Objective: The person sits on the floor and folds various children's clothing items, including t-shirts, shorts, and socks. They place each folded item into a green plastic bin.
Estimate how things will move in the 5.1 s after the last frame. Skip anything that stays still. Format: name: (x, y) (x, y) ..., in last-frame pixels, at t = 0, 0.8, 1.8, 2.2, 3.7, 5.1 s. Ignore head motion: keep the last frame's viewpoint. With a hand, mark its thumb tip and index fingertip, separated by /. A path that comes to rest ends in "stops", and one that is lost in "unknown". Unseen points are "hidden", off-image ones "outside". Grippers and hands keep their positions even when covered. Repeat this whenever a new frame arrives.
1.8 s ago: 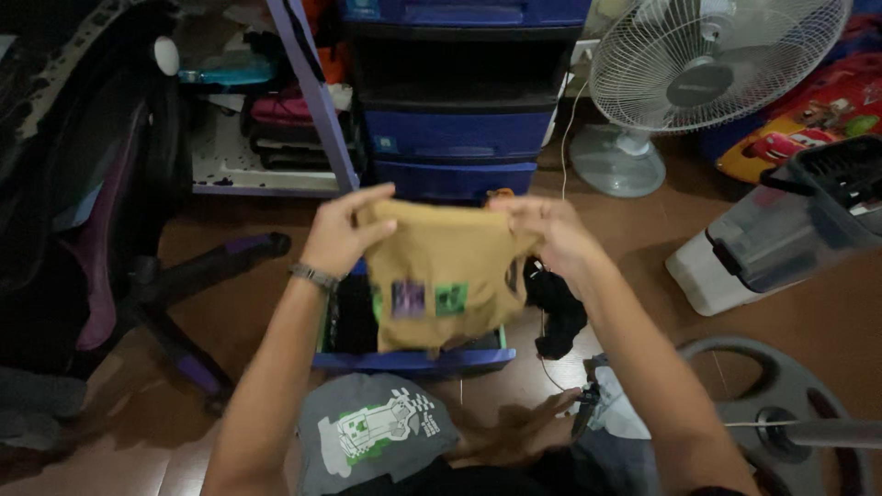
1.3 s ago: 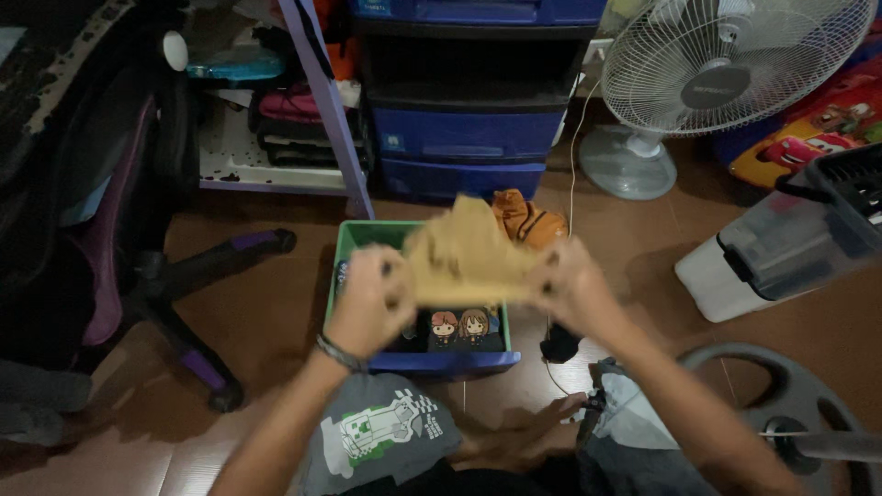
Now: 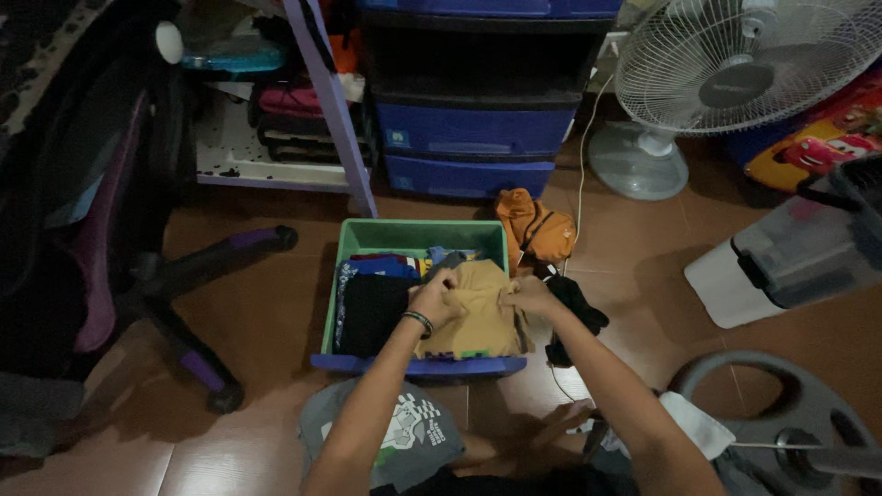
tan printed t-shirt: (475, 311) (416, 297) (388, 292) stops
left hand: (464, 314)/(453, 285) (394, 307)/(383, 305) (379, 353)/(374, 277) (376, 325)/(367, 290) (332, 424)/(302, 398) (495, 353)/(497, 333)
right hand: (501, 302)/(505, 296) (410, 237)/(421, 216) (414, 335)/(391, 293) (401, 322)/(408, 302) (411, 422)/(413, 388) (577, 282)/(572, 282)

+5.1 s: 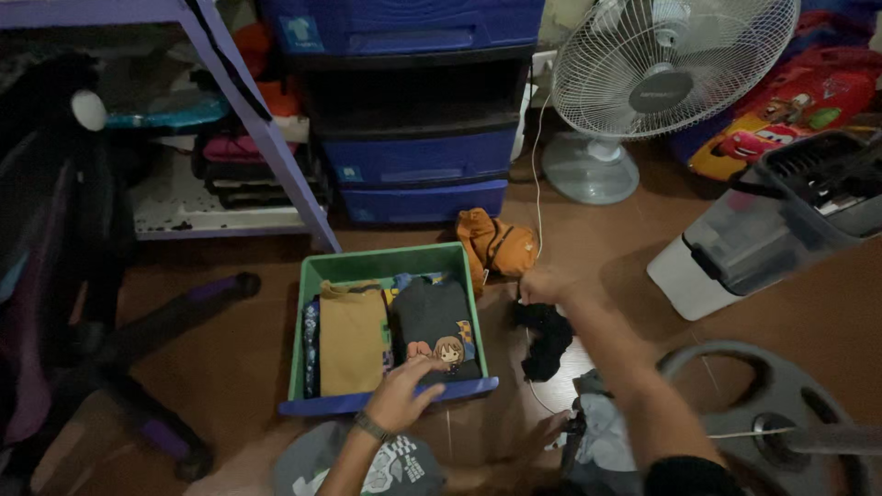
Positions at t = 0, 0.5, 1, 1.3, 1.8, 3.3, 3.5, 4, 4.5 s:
black Adidas t-shirt: (543, 335) (542, 332) (453, 310) (444, 234) (447, 239) (417, 266) (424, 384) (415, 325) (408, 330)
left hand: (442, 387)/(443, 366) (527, 310)/(518, 287) (337, 246)/(349, 219) (286, 202)/(279, 180) (226, 159)/(260, 151) (176, 248)/(217, 205) (348, 330)/(371, 320) (272, 320)/(304, 302) (291, 307)/(296, 281)
right hand: (531, 300)/(527, 300) (569, 269)/(561, 266) (631, 189)/(624, 168) (667, 113)/(668, 97) (704, 75)/(710, 69) (608, 190)/(598, 196) (524, 302)/(486, 305) (527, 294)/(515, 273) (536, 287)/(530, 247)

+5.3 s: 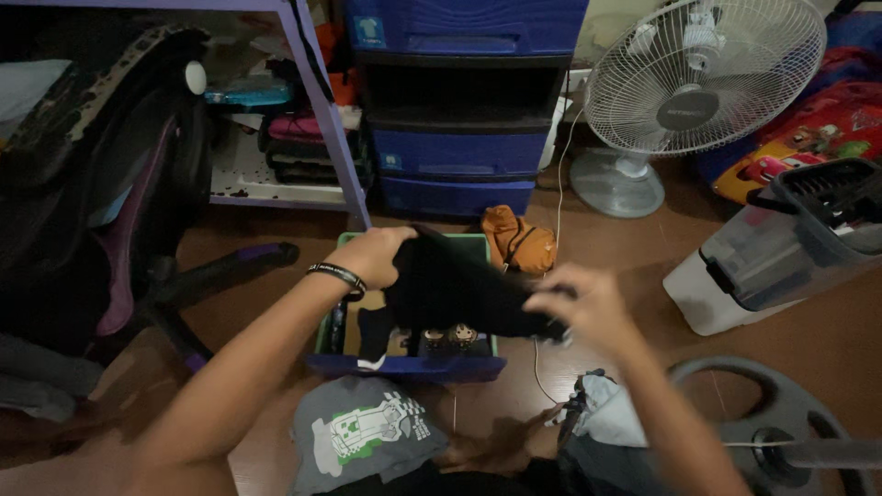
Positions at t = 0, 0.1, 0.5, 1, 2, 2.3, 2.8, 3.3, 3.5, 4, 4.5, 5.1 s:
black Adidas t-shirt: (452, 287) (436, 282) (430, 285) (440, 304) (449, 332) (453, 332) (464, 326) (425, 297) (387, 306) (374, 300) (382, 293) (384, 250)
green plastic bin with blue front: (408, 317) (408, 317) (408, 317) (408, 317) (408, 317) (408, 317) (408, 317) (408, 317) (408, 317) (408, 317) (384, 233) (424, 254)
left hand: (387, 267)/(414, 232) (403, 260)/(412, 220) (424, 275)/(454, 231) (380, 267)/(430, 230) (398, 369)/(403, 344) (407, 340)/(407, 320) (454, 342)/(442, 321) (418, 327)/(404, 326) (383, 318)/(369, 318) (397, 359)/(387, 289) (368, 310)/(395, 278) (379, 351)/(328, 313)
right hand: (533, 303)/(537, 296) (484, 347)/(486, 335) (412, 333)/(416, 312) (492, 333)/(481, 316) (498, 365)/(499, 358) (487, 320)/(490, 303) (491, 327)/(493, 309) (446, 283)/(452, 266) (394, 261)/(418, 238) (477, 324)/(495, 299) (470, 359)/(484, 366) (423, 378)/(418, 376)

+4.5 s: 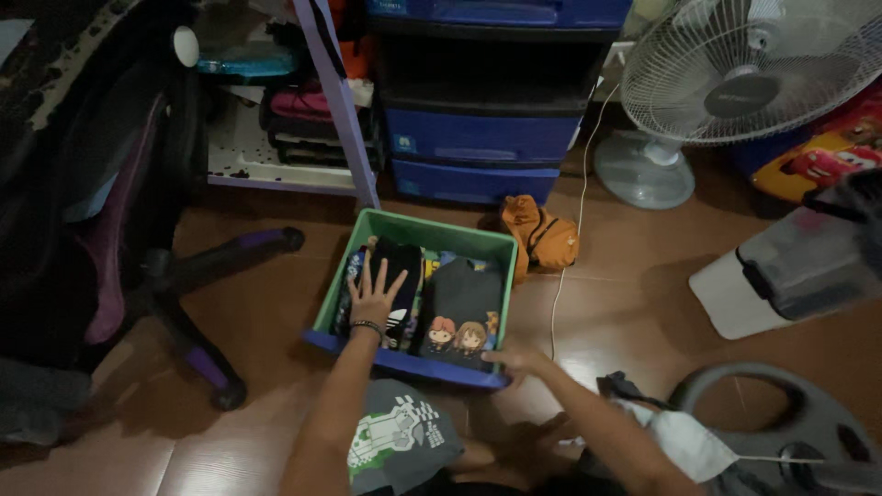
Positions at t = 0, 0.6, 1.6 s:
black Adidas t-shirt: (391, 289) (395, 243) (395, 243)
green plastic bin with blue front: (420, 298) (416, 278) (411, 281)
left hand: (375, 301)/(405, 268) (386, 344)/(333, 303) (346, 332)/(323, 277)
right hand: (481, 357)/(494, 363) (432, 377)/(427, 373) (526, 261)/(520, 240)

